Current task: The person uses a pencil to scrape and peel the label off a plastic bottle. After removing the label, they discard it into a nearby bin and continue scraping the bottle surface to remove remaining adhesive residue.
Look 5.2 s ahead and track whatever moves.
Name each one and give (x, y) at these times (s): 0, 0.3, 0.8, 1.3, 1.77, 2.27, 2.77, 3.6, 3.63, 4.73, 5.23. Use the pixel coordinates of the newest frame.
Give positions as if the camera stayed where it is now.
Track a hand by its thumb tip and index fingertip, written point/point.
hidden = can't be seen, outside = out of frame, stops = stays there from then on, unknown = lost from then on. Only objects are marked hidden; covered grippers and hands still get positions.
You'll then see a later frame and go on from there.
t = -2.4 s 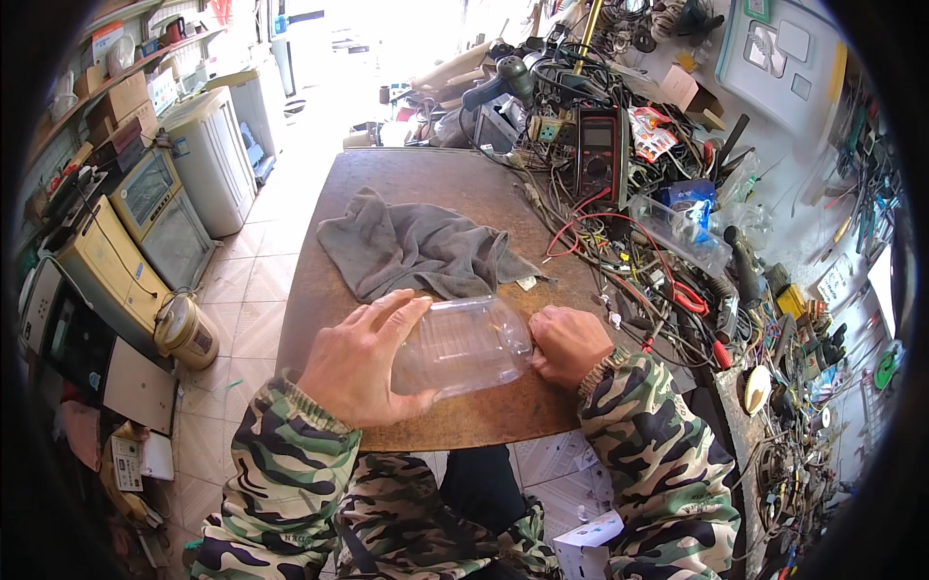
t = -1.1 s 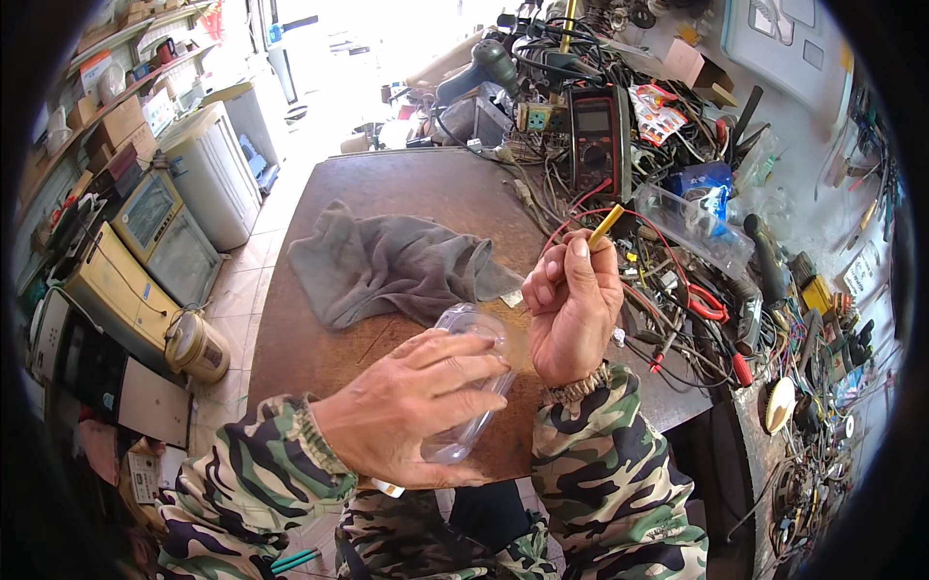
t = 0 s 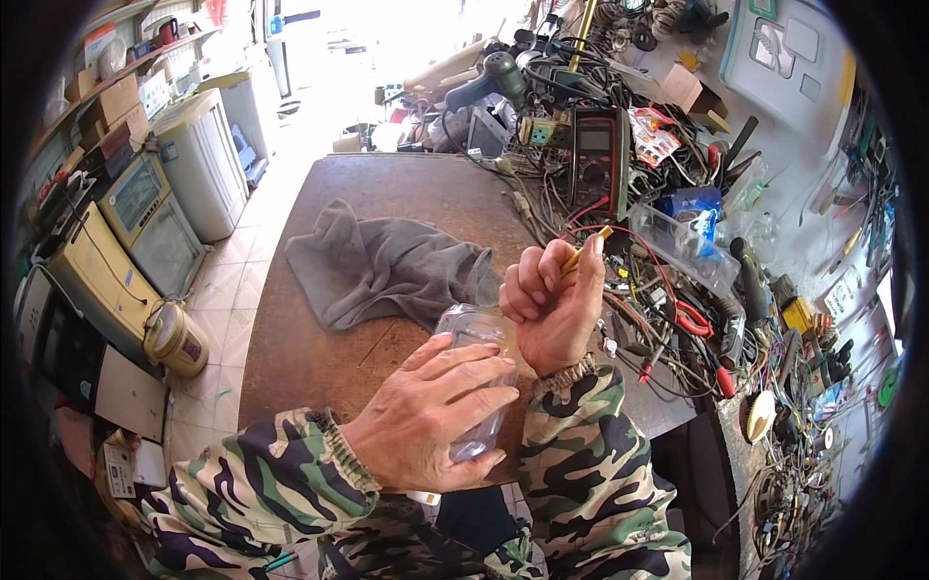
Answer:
yellow pencil-like tool: (578, 255) (572, 257) (566, 262) (562, 269) (571, 265) (573, 261) (576, 260) (582, 262) (584, 261) (560, 258) (560, 264)
left hand: (489, 454)/(511, 394) (492, 454)/(516, 393) (491, 455)/(516, 392) (496, 452)/(519, 390) (493, 454)/(516, 393) (487, 437)/(494, 353) (476, 424)/(467, 296) (448, 459)/(468, 306) stops
right hand: (603, 231)/(555, 286) (602, 232)/(549, 288) (601, 241)/(540, 294) (599, 245)/(543, 298) (604, 243)/(547, 298) (605, 241)/(546, 290) (602, 243)/(547, 291) (606, 239)/(553, 291) (609, 240)/(555, 291) (582, 240)/(536, 293) (593, 241)/(524, 273)

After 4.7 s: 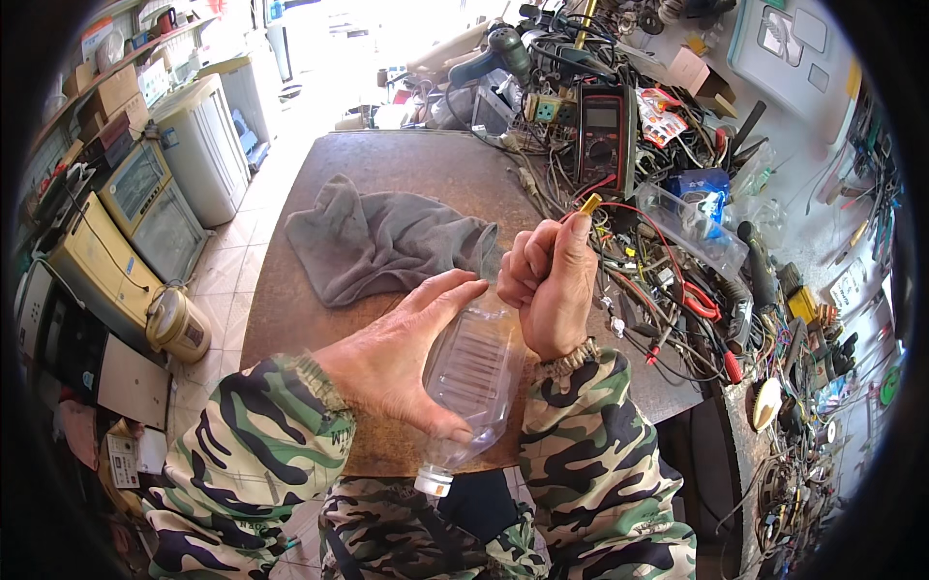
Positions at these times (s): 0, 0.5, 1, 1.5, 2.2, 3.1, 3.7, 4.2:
clear plastic bottle with white cap: (470, 376) (470, 375) (471, 375) (471, 375) (468, 375) (463, 377) (451, 372) (442, 371)
yellow pencil-like tool: (568, 231) (567, 237) (571, 234) (573, 237) (578, 236) (572, 236) (543, 240) (528, 227)
right hand: (590, 212)/(542, 267) (601, 214)/(529, 247) (601, 211)/(546, 260) (603, 211)/(549, 263) (609, 217)/(547, 262) (601, 216)/(542, 262) (571, 207)/(500, 243) (549, 202)/(486, 254)

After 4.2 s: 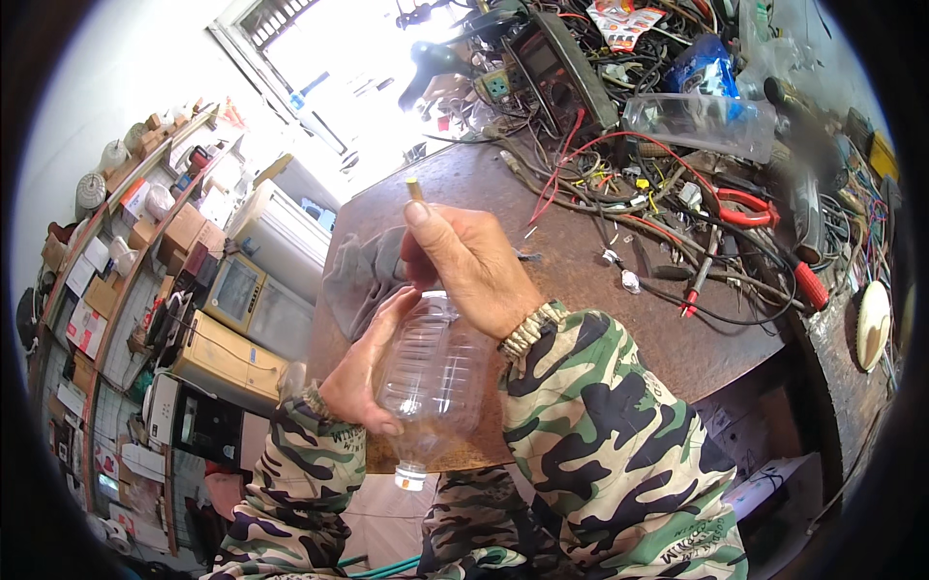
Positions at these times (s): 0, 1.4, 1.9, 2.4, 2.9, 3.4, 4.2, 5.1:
clear plastic bottle with white cap: (433, 374) (463, 375) (458, 378) (463, 378) (465, 378) (468, 378) (462, 387) (465, 387)
yellow pencil-like tool: (425, 228) (482, 213) (490, 215) (508, 216) (516, 217) (515, 215) (509, 224) (523, 222)
left hand: (400, 436)/(413, 290) (467, 435)/(443, 290) stops
right hand: (415, 200)/(411, 264) (477, 179)/(488, 246) (484, 178)/(495, 247) (511, 177)/(504, 245) (514, 186)/(511, 254) (516, 179)/(518, 250) (527, 181)/(499, 246) (531, 180)/(523, 253)

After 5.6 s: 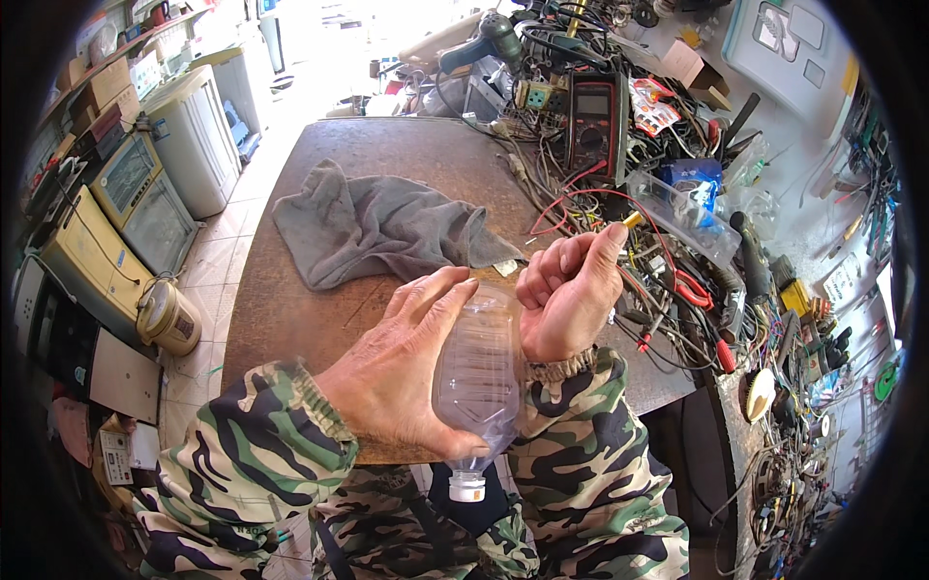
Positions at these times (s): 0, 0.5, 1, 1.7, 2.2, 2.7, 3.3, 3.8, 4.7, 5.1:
clear plastic bottle with white cap: (476, 376) (488, 369) (481, 370) (489, 354) (484, 359) (484, 360) (485, 363) (488, 366) (489, 375) (493, 378)
yellow pencil-like tool: (598, 246) (604, 251) (572, 245) (544, 230) (552, 231) (548, 217) (548, 211) (548, 209) (556, 223) (557, 225)
left hand: (471, 442)/(469, 282) (486, 432)/(473, 281) (483, 433)/(462, 279) (492, 404)/(451, 266) (485, 432)/(445, 274) (486, 432)/(448, 275) (486, 440)/(448, 277) (488, 445)/(449, 280) (489, 451)/(453, 285) (496, 449)/(460, 284)
right hand: (631, 222)/(575, 264) (634, 229)/(577, 266) (610, 218)/(552, 249) (554, 212)/(507, 227) (576, 206)/(525, 252) (575, 195)/(521, 251) (566, 188)/(522, 251) (564, 185)/(521, 250) (565, 194)/(523, 253) (580, 199)/(522, 250)

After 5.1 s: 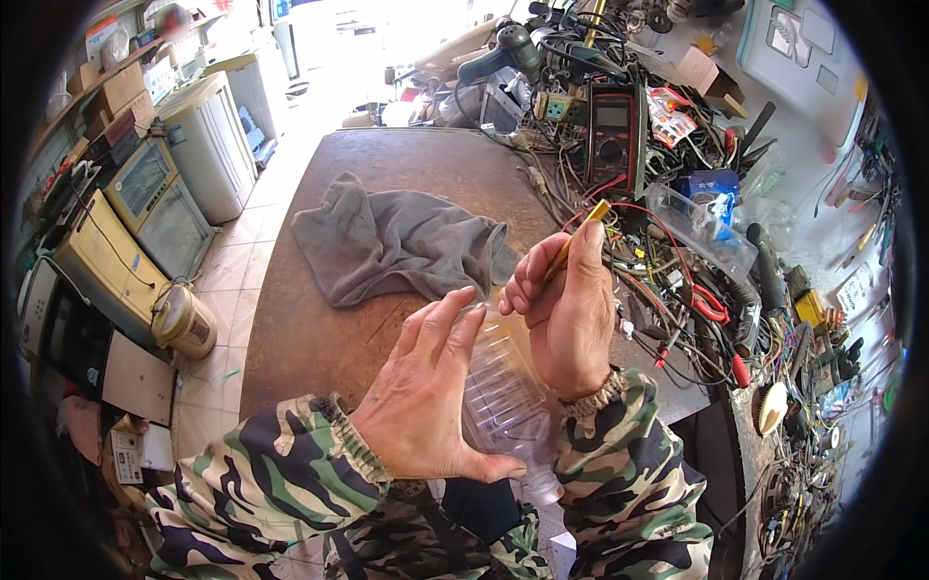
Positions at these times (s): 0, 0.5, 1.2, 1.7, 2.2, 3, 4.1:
clear plastic bottle with white cap: (505, 399) (503, 399) (504, 403) (504, 403) (504, 404) (508, 410) (486, 399)
yellow pencil-like tool: (570, 245) (572, 240) (579, 246) (581, 244) (589, 251) (584, 244) (612, 264)
left hand: (508, 467)/(471, 304) (509, 473)/(469, 308) (510, 468)/(470, 314) (510, 471)/(473, 313) (510, 472)/(471, 315) (515, 486)/(506, 344) (546, 458)/(551, 402)
right hand: (594, 219)/(535, 270) (590, 222)/(543, 279) (600, 226)/(550, 282) (601, 226)/(551, 270) (605, 225)/(567, 287) (594, 224)/(556, 279) (628, 246)/(578, 288)

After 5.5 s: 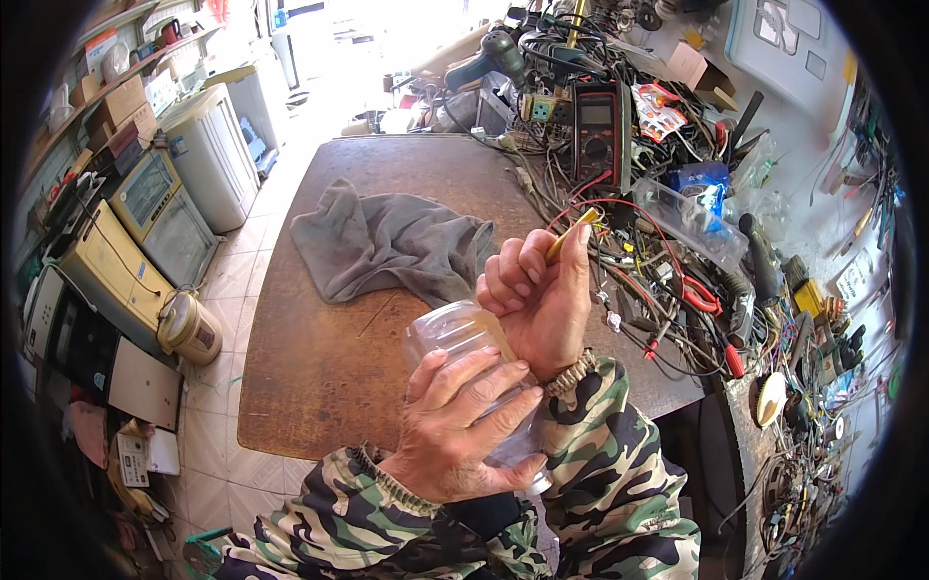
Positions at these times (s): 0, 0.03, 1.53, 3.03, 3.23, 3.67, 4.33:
yellow pencil-like tool: (563, 241) (565, 241) (568, 244) (566, 264) (563, 267) (549, 265) (540, 251)
left hand: (539, 452)/(533, 395) (538, 451)/(534, 396) (546, 453)/(535, 399) (531, 445)/(530, 398) (526, 443)/(525, 398) (523, 444)/(507, 393) (509, 440)/(479, 389)
right hand: (595, 218)/(539, 277) (594, 217)/(538, 277) (588, 218)/(544, 283) (582, 247)/(522, 243) (579, 250)/(515, 258) (567, 243)/(497, 266) (545, 227)/(501, 251)

